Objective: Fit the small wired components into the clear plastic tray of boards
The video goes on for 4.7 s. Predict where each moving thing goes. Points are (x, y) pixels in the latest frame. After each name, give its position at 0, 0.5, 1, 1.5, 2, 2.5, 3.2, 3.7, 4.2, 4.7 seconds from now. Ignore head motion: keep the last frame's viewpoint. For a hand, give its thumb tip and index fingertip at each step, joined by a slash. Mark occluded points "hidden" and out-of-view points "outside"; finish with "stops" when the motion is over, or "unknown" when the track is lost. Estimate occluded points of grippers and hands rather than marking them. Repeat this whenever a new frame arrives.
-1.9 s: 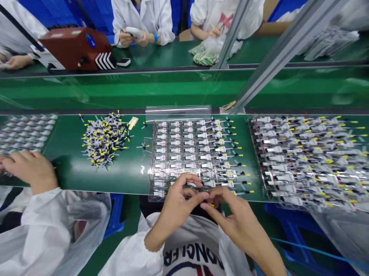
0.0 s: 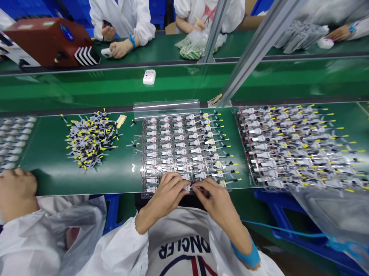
yellow-tipped wired component: (133, 144) (133, 144) (133, 144) (133, 144) (133, 144) (133, 144) (133, 144) (133, 144) (132, 148) (188, 177)
left hand: (188, 192)/(191, 185) (189, 192)/(192, 185) (189, 192)/(192, 185) (189, 191)/(192, 184) (189, 191)/(192, 184) (190, 191)/(192, 184) (188, 190)/(192, 183) (182, 188)/(186, 184) (129, 148)/(130, 148) (177, 176)/(180, 178)
right hand: (197, 187)/(192, 188) (197, 188)/(193, 190) (197, 188)/(193, 191) (196, 186)/(191, 190) (195, 186)/(191, 189) (195, 186)/(192, 190) (199, 187)/(193, 186) (215, 185)/(214, 180) (216, 180)/(214, 177) (203, 186)/(196, 170)

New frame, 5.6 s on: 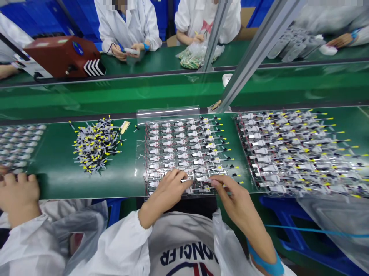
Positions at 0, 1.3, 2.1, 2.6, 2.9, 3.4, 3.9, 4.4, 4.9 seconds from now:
yellow-tipped wired component: (202, 179) (194, 179) (192, 179) (192, 179) (192, 179) (193, 181) (195, 182) (195, 182) hidden
yellow-tipped wired component: (122, 140) (122, 140) (122, 140) (122, 140) (122, 140) (122, 140) (122, 140) (123, 142) (182, 185)
left hand: (181, 183)/(191, 185) (190, 184)/(193, 175) (189, 184)/(192, 178) (189, 184)/(191, 178) (189, 184)/(191, 179) (189, 185)/(192, 180) (142, 163)/(149, 156) (123, 145)/(125, 141) (177, 180)/(179, 179)
right hand: (215, 181)/(208, 181) (198, 179)/(193, 179) (195, 179)/(192, 182) (194, 179)/(191, 182) (194, 180)/(191, 183) (196, 181)/(193, 181) (205, 179)/(203, 178) (207, 180)/(205, 177) (187, 190)/(179, 181)

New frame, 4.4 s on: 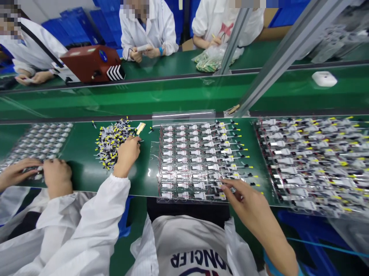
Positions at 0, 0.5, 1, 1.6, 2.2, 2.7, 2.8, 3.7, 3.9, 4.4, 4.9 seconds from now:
yellow-tipped wired component: (139, 141) (198, 189) (211, 196) (214, 180) (216, 178) (212, 175) (209, 174) stops
left hand: (139, 144)/(141, 140) (192, 183)/(194, 182) (208, 193)/(210, 197) (190, 177)/(204, 176) (199, 178)/(200, 179) (200, 179)/(203, 175) (201, 179)/(204, 173) (201, 180)/(202, 175) (201, 180)/(201, 175) (202, 180)/(201, 177) (192, 174)/(197, 168)
right hand: (224, 185)/(221, 182) (204, 194)/(194, 184) (210, 197)/(215, 203) (226, 184)/(221, 184) (221, 181)/(218, 183) (216, 177)/(213, 179) (214, 175)/(210, 176) (208, 176)/(204, 177) (207, 176)/(204, 177) (206, 176)/(203, 177) (227, 176)/(223, 174)

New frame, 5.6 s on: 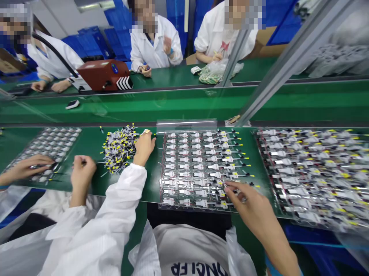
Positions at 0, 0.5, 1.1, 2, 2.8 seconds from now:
yellow-tipped wired component: hidden hidden (140, 156) (158, 155) (212, 180)
left hand: (154, 139)/(153, 136) (155, 135)/(156, 135) (140, 158)/(142, 154) (159, 159)/(159, 159) (200, 185)/(204, 187)
right hand: (227, 187)/(225, 185) (222, 186)/(221, 183) (220, 186)/(220, 182) (225, 181)/(221, 178) (220, 181)/(215, 180)

